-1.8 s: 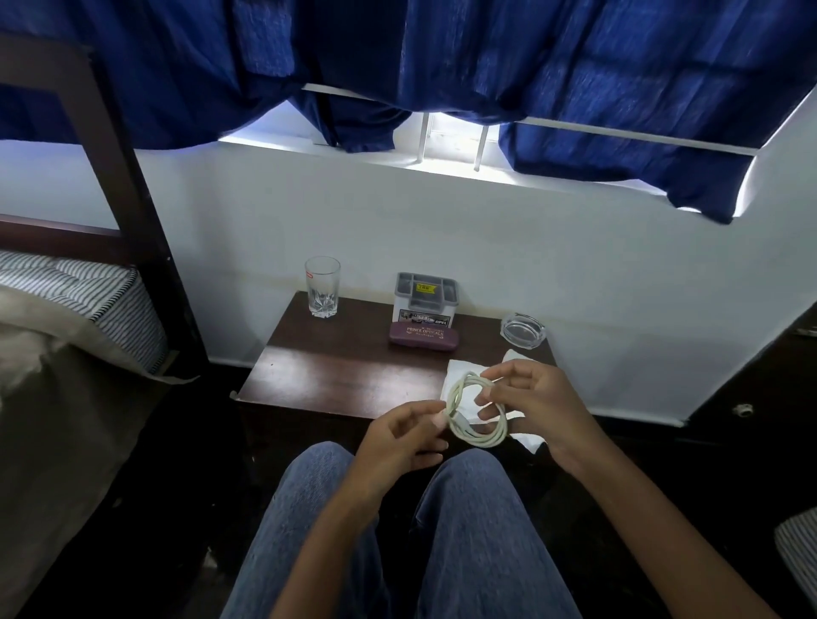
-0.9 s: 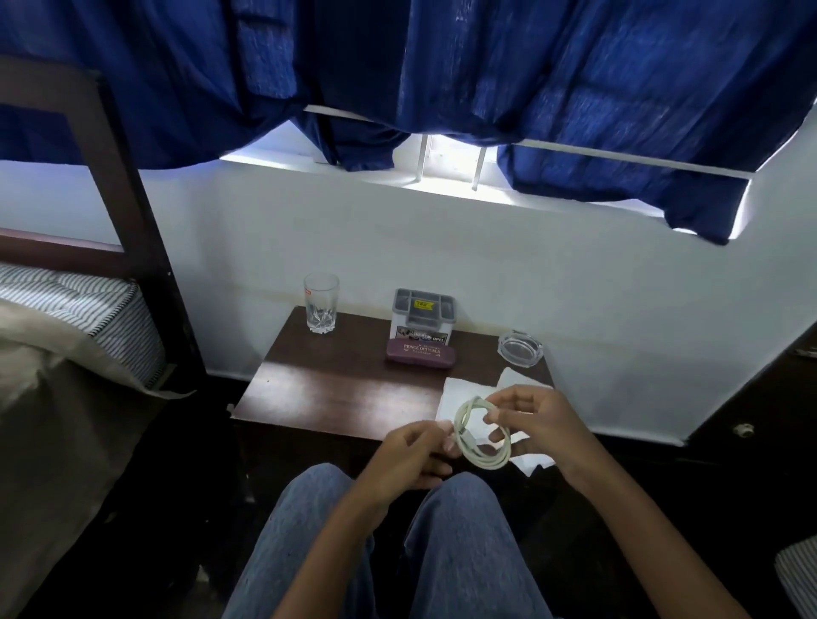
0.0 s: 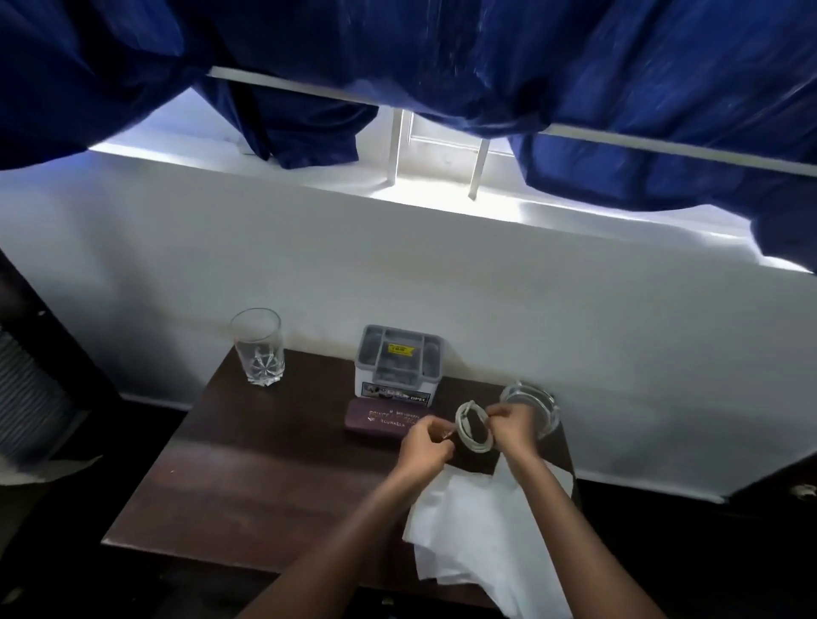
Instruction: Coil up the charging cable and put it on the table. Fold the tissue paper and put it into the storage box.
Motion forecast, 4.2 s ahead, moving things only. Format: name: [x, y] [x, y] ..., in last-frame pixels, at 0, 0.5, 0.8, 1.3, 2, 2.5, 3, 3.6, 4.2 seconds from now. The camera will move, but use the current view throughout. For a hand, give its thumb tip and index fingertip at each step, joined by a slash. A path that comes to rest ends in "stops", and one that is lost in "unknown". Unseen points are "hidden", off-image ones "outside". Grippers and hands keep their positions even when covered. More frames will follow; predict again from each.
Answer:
coiled white charging cable: [474, 426] [463, 426] stops
white tissue paper: hidden hidden hidden hidden [458, 507] [458, 507] [458, 507] [435, 476] [431, 484]
left hand: [447, 447]/[456, 432] [432, 445]/[444, 437] [407, 469]/[402, 440] [394, 471]/[395, 443] [389, 532]/[405, 509] [382, 572]/[401, 556] [465, 488]/[455, 475] [411, 454]/[430, 455] [418, 462]/[430, 464]
right hand: [489, 423]/[477, 413] [482, 419]/[474, 429] [474, 451]/[464, 425] [470, 447]/[464, 436] [521, 529]/[512, 523] [478, 559]/[466, 550] [496, 466]/[484, 459] [469, 449]/[472, 440] [557, 510]/[552, 494]

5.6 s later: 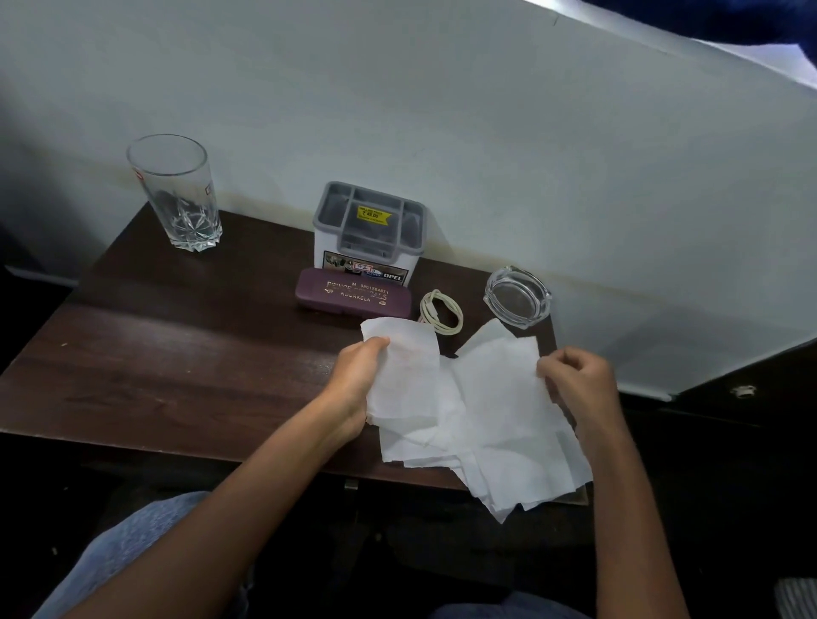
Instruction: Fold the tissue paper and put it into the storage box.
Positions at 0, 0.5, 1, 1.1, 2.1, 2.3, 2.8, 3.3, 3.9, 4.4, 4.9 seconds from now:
white tissue paper: [403, 368] [444, 356] [432, 361] [432, 362] [430, 363] [426, 361] [421, 354] [414, 354] [419, 359] [411, 368] [422, 355]
left hand: [388, 336]/[399, 344] [403, 337]/[426, 341] [403, 332]/[436, 331] [403, 333]/[436, 332] [416, 343]/[431, 344] [412, 341]/[428, 342] [402, 332]/[419, 336] [394, 330]/[410, 332] [405, 335]/[418, 339] [379, 316]/[418, 325] [401, 333]/[423, 335]
right hand: [535, 369]/[542, 377] [496, 336]/[507, 335] [460, 334]/[466, 325] [455, 339]/[465, 322] [456, 342]/[463, 320] [462, 342]/[465, 321] [470, 371]/[466, 340] [528, 366]/[523, 355] [544, 332]/[551, 333] [455, 323]/[468, 285] [471, 303]/[487, 249]

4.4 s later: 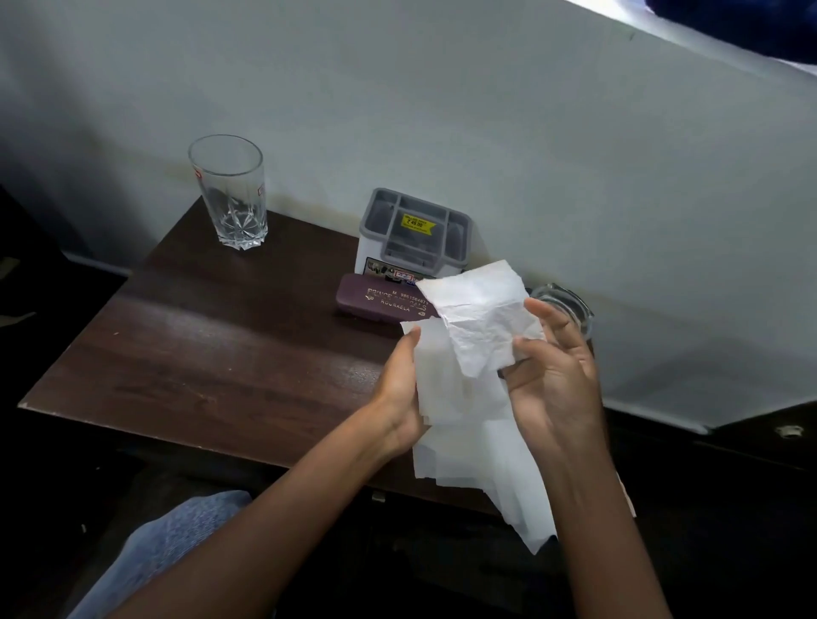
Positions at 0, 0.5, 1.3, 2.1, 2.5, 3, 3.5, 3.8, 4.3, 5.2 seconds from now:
white tissue paper: [449, 383] [461, 371] [450, 348] [385, 330] [380, 327] [424, 333] [470, 378] [468, 380] [470, 385] [459, 345]
left hand: [420, 328]/[458, 339] [441, 346]/[464, 350] [435, 328]/[456, 330] [365, 320]/[373, 312] [363, 317]/[372, 311] [410, 317]/[420, 319] [455, 348]/[480, 359] [437, 316]/[485, 345] [464, 380]/[472, 368] [443, 350]/[436, 330]
right hand: [502, 342]/[520, 305] [524, 324]/[546, 270] [487, 372]/[484, 318] [487, 379]/[481, 367] [492, 358]/[484, 355] [521, 357]/[524, 352] [497, 335]/[496, 334] [496, 337]/[489, 333] [504, 342]/[499, 319] [487, 350]/[497, 307]

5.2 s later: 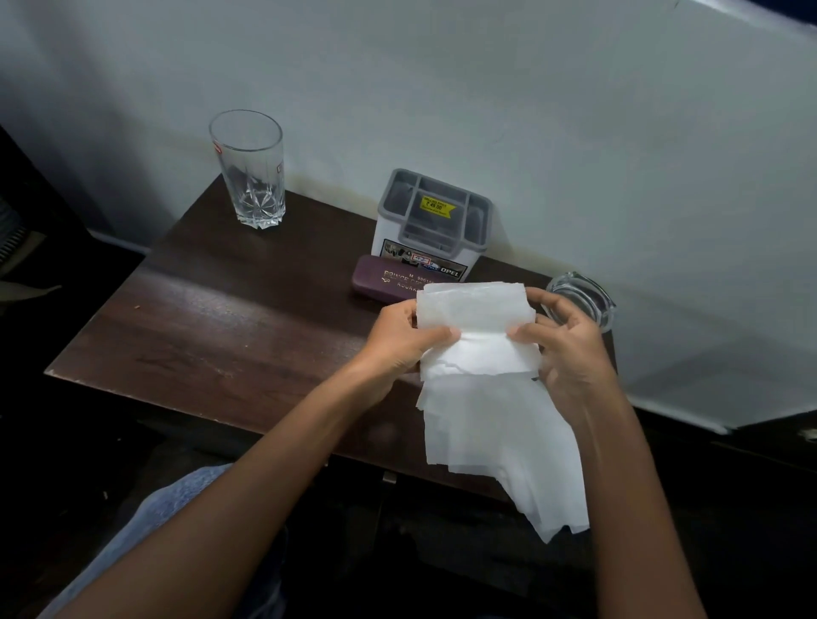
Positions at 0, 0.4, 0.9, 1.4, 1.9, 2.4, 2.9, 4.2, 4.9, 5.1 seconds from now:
white tissue paper: [476, 329] [485, 324] [490, 327] [479, 331] [515, 222] [494, 212] [486, 218] stops
white tissue paper: hidden hidden hidden hidden hidden hidden [457, 378] [483, 336] [492, 380] [489, 374]
left hand: [459, 334]/[453, 314] [449, 327]/[460, 316] [422, 317]/[464, 321] [447, 325]/[463, 312] [396, 290]/[418, 266] [396, 286]/[418, 273] [421, 314]/[443, 309] [436, 316]/[441, 316] [489, 343]/[501, 357] [475, 353]/[484, 362]
right hand: [505, 336]/[517, 292] [510, 334]/[520, 307] [535, 325]/[523, 314] [497, 327]/[517, 303] [545, 221]/[563, 204] [513, 200]/[522, 175] [529, 301]/[522, 300] [533, 315]/[512, 322] [496, 355]/[502, 321] [554, 373]/[556, 353]

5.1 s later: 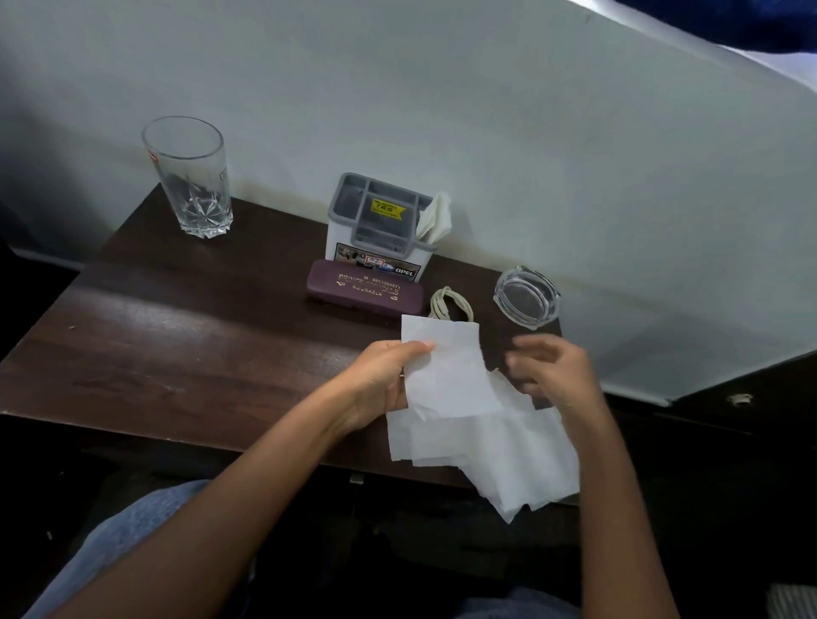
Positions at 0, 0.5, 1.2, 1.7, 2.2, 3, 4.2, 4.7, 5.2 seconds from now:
white tissue paper: [446, 368] [423, 369] [428, 365] [444, 407] [414, 402] [413, 401] [445, 391] [433, 388] [429, 382]
left hand: [431, 349]/[442, 357] [412, 341]/[420, 350] [425, 345]/[439, 355] [449, 334]/[474, 378] [418, 370]/[428, 383] [414, 371]/[426, 382] [438, 331]/[464, 361] [425, 366]/[433, 366] [418, 359]/[424, 360]
right hand: [507, 362]/[508, 343] [545, 431]/[553, 426] [495, 363]/[490, 368] [471, 352]/[450, 338] [533, 397]/[529, 394] [503, 392]/[507, 389] [454, 345]/[456, 317] [559, 398]/[556, 389] [555, 370]/[559, 371]

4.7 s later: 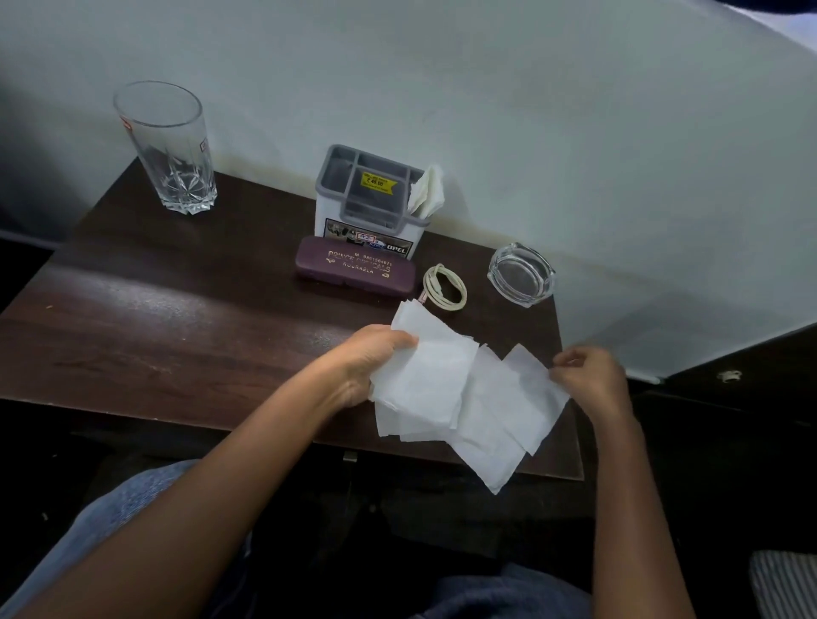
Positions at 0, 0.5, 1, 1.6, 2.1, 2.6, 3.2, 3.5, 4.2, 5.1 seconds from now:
white tissue paper: [425, 365] [422, 360] [436, 353] [433, 347] [437, 380] [443, 329] [443, 315] [448, 322] [432, 295] [381, 148]
left hand: [417, 344]/[426, 344] [410, 337]/[417, 338] [419, 328]/[432, 333] [413, 284]/[452, 316] [443, 359]/[456, 350] [428, 315]/[419, 314] [411, 318]/[422, 303] [396, 310]/[422, 315] [394, 289]/[400, 282] [348, 239]/[361, 239]
right hand: [552, 375]/[550, 366] [549, 347]/[553, 347] [463, 330]/[459, 292] [457, 320]/[451, 272] [456, 346]/[460, 295] [461, 326]/[476, 282] [469, 323]/[478, 297] [493, 325]/[478, 311] [457, 301]/[476, 273] [402, 129]/[382, 98]

